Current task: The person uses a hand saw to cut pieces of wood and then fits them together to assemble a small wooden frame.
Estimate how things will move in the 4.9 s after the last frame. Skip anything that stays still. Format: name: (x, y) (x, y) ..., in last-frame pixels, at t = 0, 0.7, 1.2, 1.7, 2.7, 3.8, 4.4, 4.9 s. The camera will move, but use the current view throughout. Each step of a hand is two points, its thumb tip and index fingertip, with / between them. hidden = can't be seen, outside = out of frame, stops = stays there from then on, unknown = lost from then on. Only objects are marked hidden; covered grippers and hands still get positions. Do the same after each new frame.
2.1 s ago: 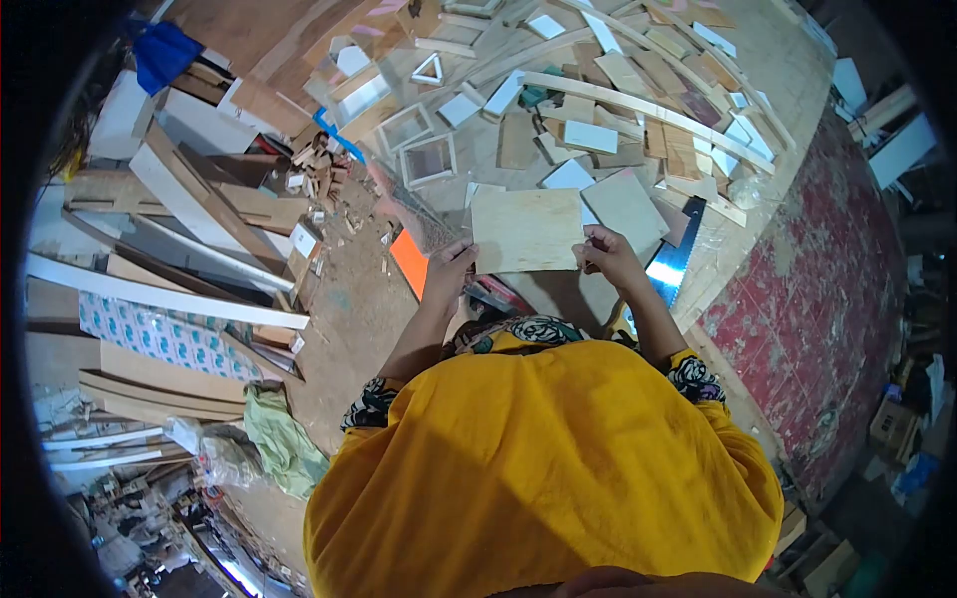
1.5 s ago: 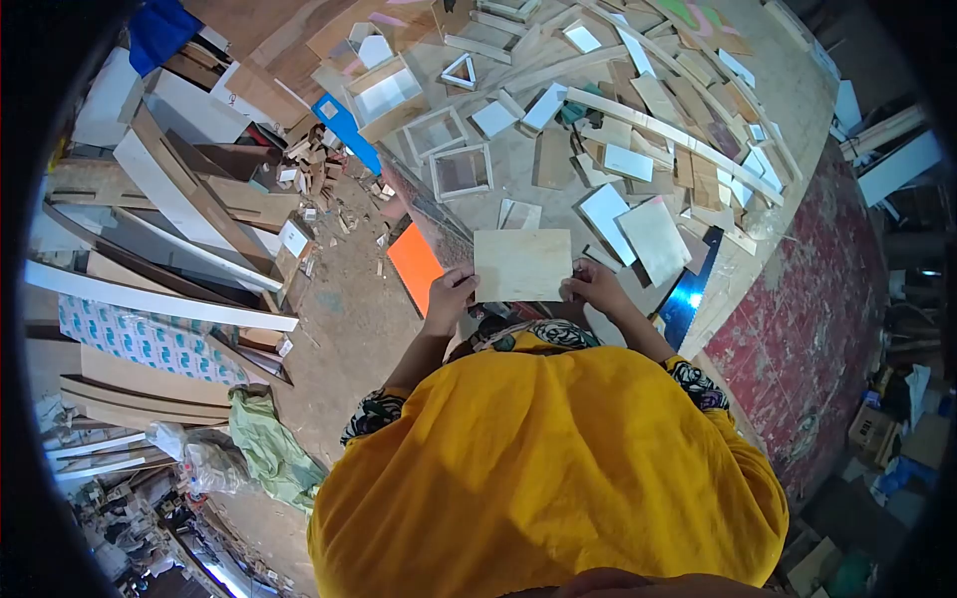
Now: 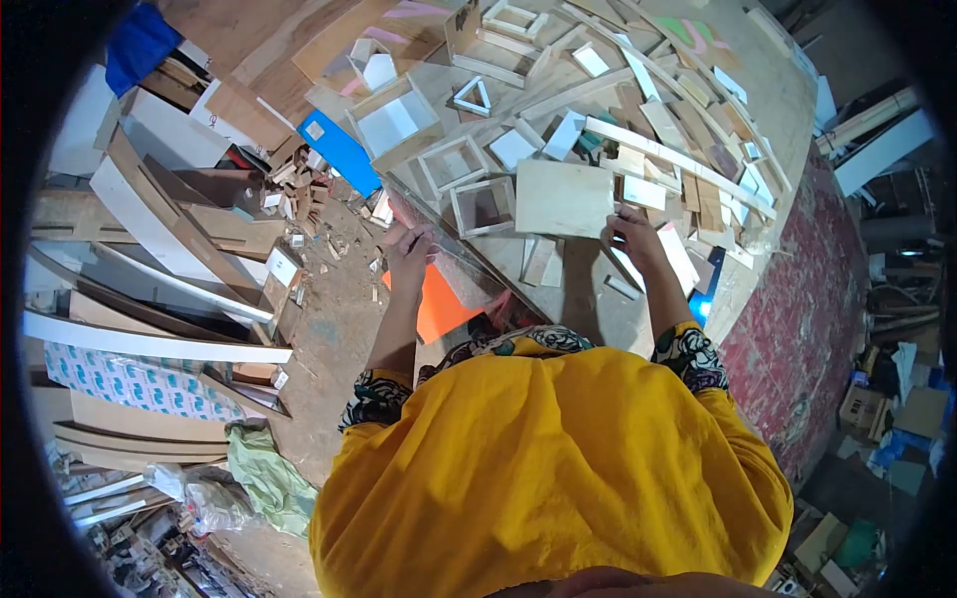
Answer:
rectangular plywood board: (565, 199) (608, 235) (618, 225) stops
small rectangular wooden frame: (452, 164) (452, 164) (454, 164) (451, 153) (602, 272) (596, 235) stops
left hand: (426, 235)/(432, 228) (416, 214)/(418, 205) (424, 186)/(419, 176) (420, 175)/(415, 157) (566, 262)/(559, 248) (572, 244)/(571, 227) (575, 244)/(570, 218) (573, 218)/(580, 195)
right hand: (612, 215)/(606, 212) (647, 213)/(650, 204) (480, 151)/(477, 147) (491, 145)/(483, 127) (634, 275)/(631, 258) (623, 237)/(621, 222) (621, 259)/(623, 236) (613, 277)/(621, 253)

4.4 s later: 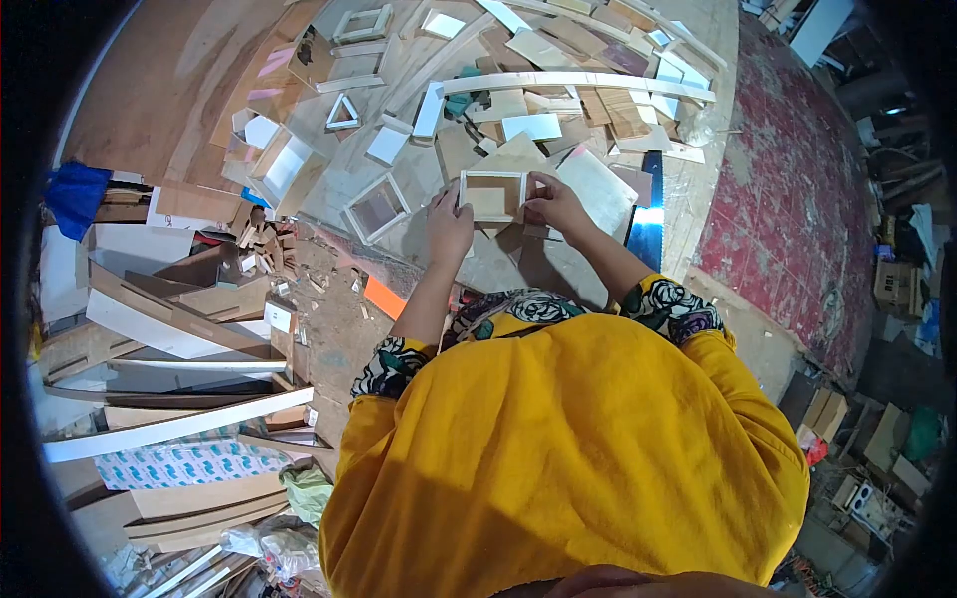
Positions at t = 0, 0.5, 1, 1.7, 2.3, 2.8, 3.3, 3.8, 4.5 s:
rectangular plywood board: (511, 166) (511, 166) (511, 166) (511, 166) (507, 171) (515, 170) (531, 188) (573, 240) (575, 270)
small rectangular wooden frame: (492, 197) (491, 193) (489, 194) (489, 199) (488, 198) (491, 192) (497, 200) (537, 250) (542, 276)
hand saw with yellow handle: (646, 232) (646, 232) (646, 232) (646, 232) (646, 232) (646, 232) (646, 232) (653, 247) (655, 252)
left hand: (467, 209)/(458, 186) (458, 185)/(460, 160) (448, 198)/(449, 172) (450, 210)/(435, 190) (463, 208)/(448, 201) (476, 196)/(461, 183) (477, 203)/(475, 185) (520, 247)/(517, 228) (531, 278)/(523, 256)
right hand: (528, 205)/(527, 180) (516, 228)/(529, 198) (523, 237)/(529, 197) (531, 219)/(534, 192) (524, 197)/(518, 184) (529, 192)/(522, 183) (601, 172)/(597, 164) (621, 328)/(630, 297) (622, 327)/(624, 310)

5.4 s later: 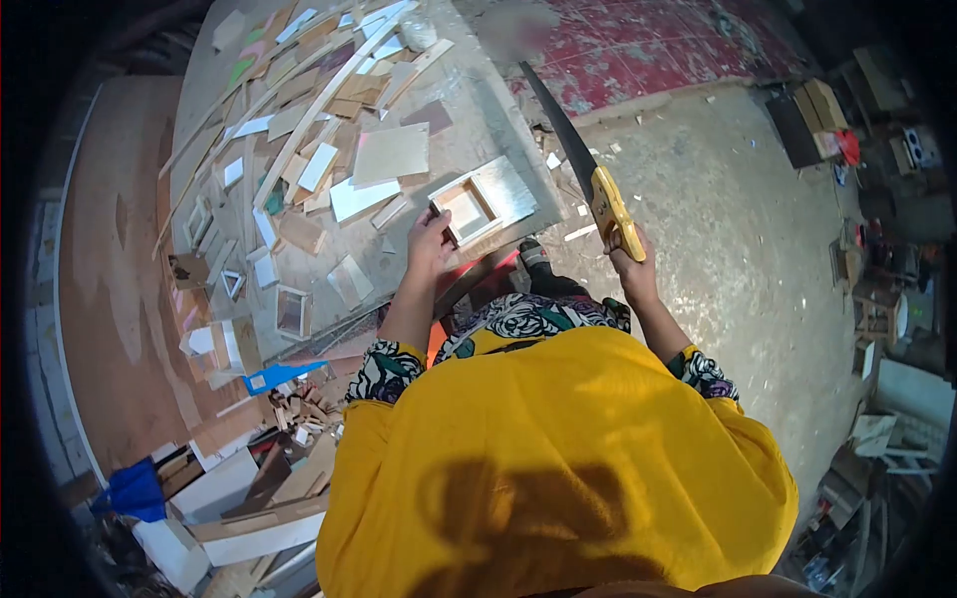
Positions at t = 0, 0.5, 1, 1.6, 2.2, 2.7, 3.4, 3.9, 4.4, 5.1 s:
hand saw with yellow handle: (588, 169) (559, 220) (527, 237) (524, 238) (526, 238) (530, 252) (550, 288) (543, 277) (530, 254) (579, 300)
left hand: (447, 211)/(444, 204) (494, 219)/(461, 165) stops
right hand: (612, 252)/(614, 242) (591, 308)/(592, 301) (555, 316)/(556, 306) (543, 309)/(544, 302) (546, 308)/(549, 303) (551, 326)/(559, 326) (574, 362)/(580, 362) (566, 346)/(573, 347) (556, 325)/(559, 321) (615, 364)/(617, 361)

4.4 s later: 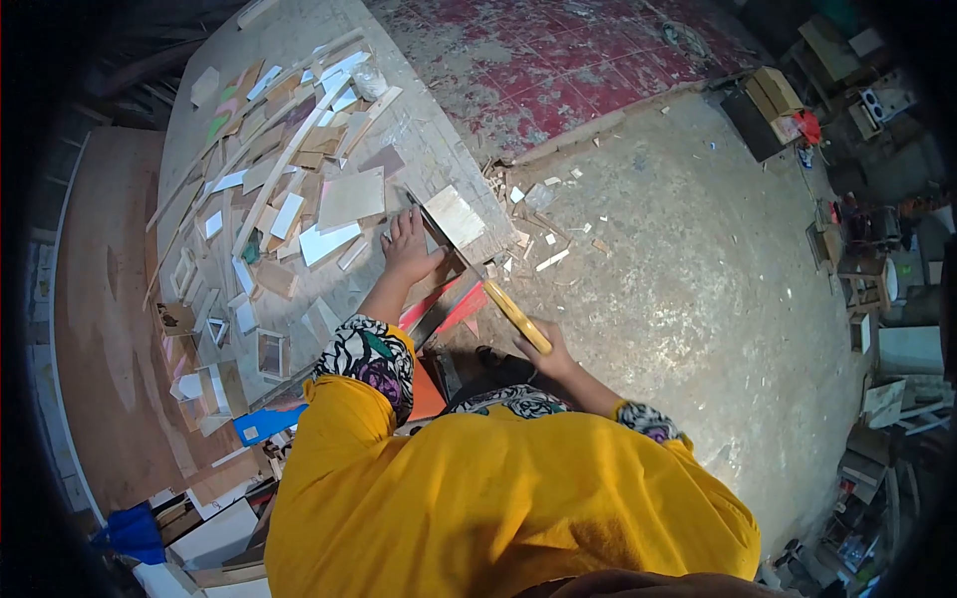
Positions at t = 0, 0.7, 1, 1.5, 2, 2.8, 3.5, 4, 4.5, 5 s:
small rectangular wooden frame: (429, 239) (426, 233) (420, 236) (354, 261) (258, 365) (240, 349) (248, 380) (259, 375) (267, 364) (245, 354)
hand saw with yellow handle: (476, 272) (530, 311) (596, 255) (492, 146) (444, 138) (472, 171) (466, 179) (466, 177) (469, 176) (475, 174)
left hand: (443, 253)/(412, 206) (445, 246)/(408, 203) (441, 260)/(407, 201) (378, 270)/(317, 237) (272, 353)/(221, 371) (250, 343)/(215, 358) (256, 370)/(233, 388) (264, 364)/(242, 382) (265, 347)/(246, 365) (258, 347)/(227, 348)
right hand: (515, 343)/(519, 339) (580, 374)/(583, 371) (646, 324)/(645, 326) (535, 191)/(542, 188) (495, 162)/(500, 161) (521, 219)/(522, 216) (515, 222)/(516, 216) (518, 219)/(519, 219) (518, 216)/(518, 212) (523, 214)/(524, 204)

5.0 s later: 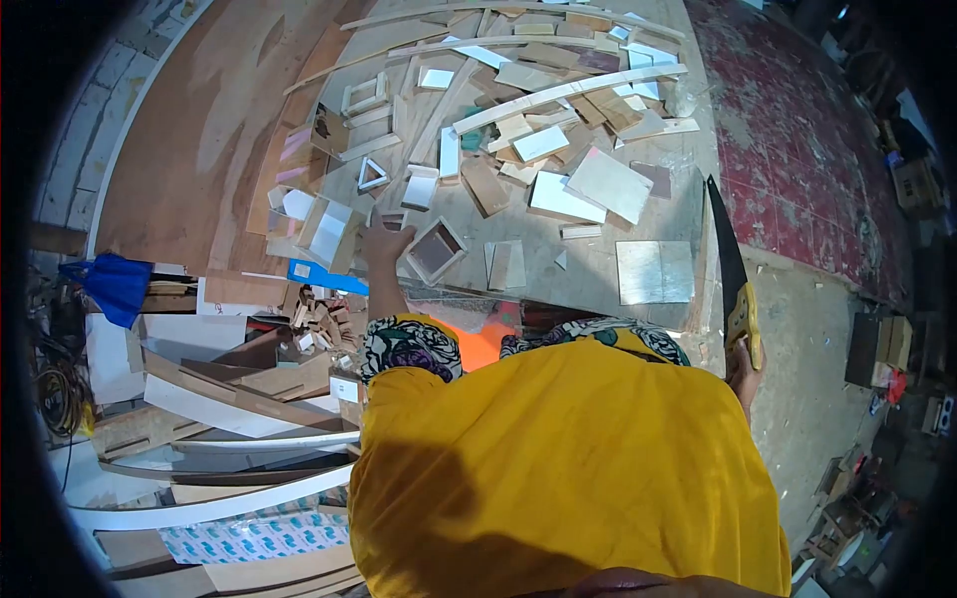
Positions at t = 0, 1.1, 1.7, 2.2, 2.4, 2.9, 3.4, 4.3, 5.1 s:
rectangular plywood board: (655, 272) (655, 272) (659, 271) (686, 291) (682, 287) (684, 290) (676, 287) hidden (680, 291)
hand saw with yellow handle: (734, 278) (727, 283) (735, 334) (694, 358) (683, 354) (683, 361) (682, 356) (688, 354) (682, 361)
left hand: (417, 231)/(376, 205) (421, 228)/(388, 203) (643, 307)/(647, 243) (671, 314)/(677, 267) (666, 296)/(674, 261) (672, 304)/(680, 270) (660, 288)/(674, 262) unknown
right hand: (743, 340)/(745, 330) (726, 340)/(726, 338) (726, 390)/(721, 397) (667, 425)/(675, 428) (652, 422)/(662, 424) stops

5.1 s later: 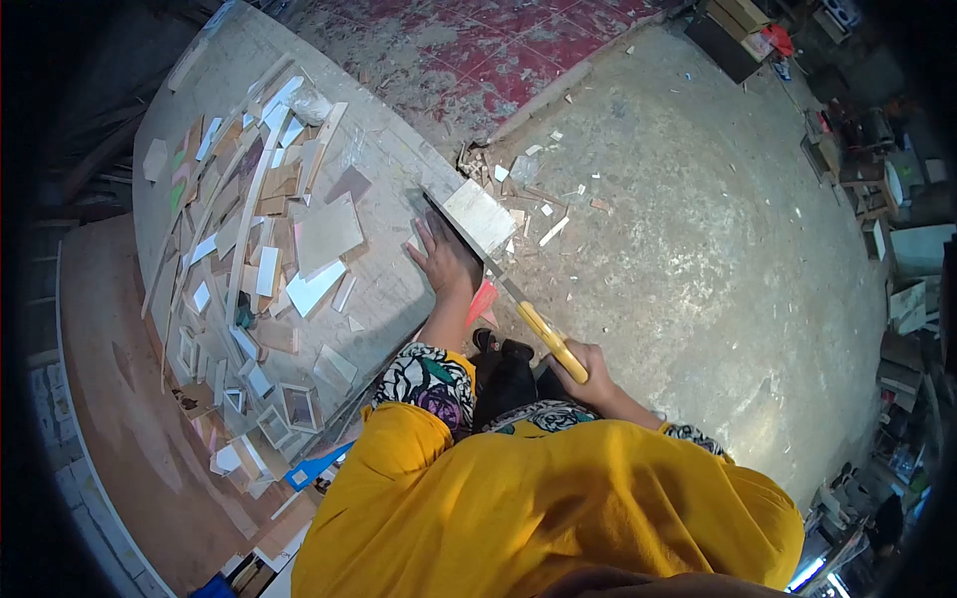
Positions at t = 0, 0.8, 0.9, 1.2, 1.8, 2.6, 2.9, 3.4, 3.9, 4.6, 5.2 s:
rectangular plywood board: (473, 221) (470, 217) (471, 217) (471, 216) (468, 211) (469, 215) (470, 215) hidden hidden (471, 214) (485, 198)
hand saw with yellow handle: (508, 287) (505, 282) (506, 282) (485, 258) (503, 278) (513, 292) (510, 282) (504, 276) (498, 266) (484, 256) (521, 230)
right hand: (547, 360)/(556, 357) (549, 361)/(557, 356) (550, 360)/(558, 356) (531, 337)/(539, 333) (547, 356)/(555, 353) (554, 365)/(559, 362) (550, 353)/(556, 349) (548, 350)/(557, 349) (542, 341)/(552, 340) (523, 328)/(536, 331) (556, 305)/(566, 307)

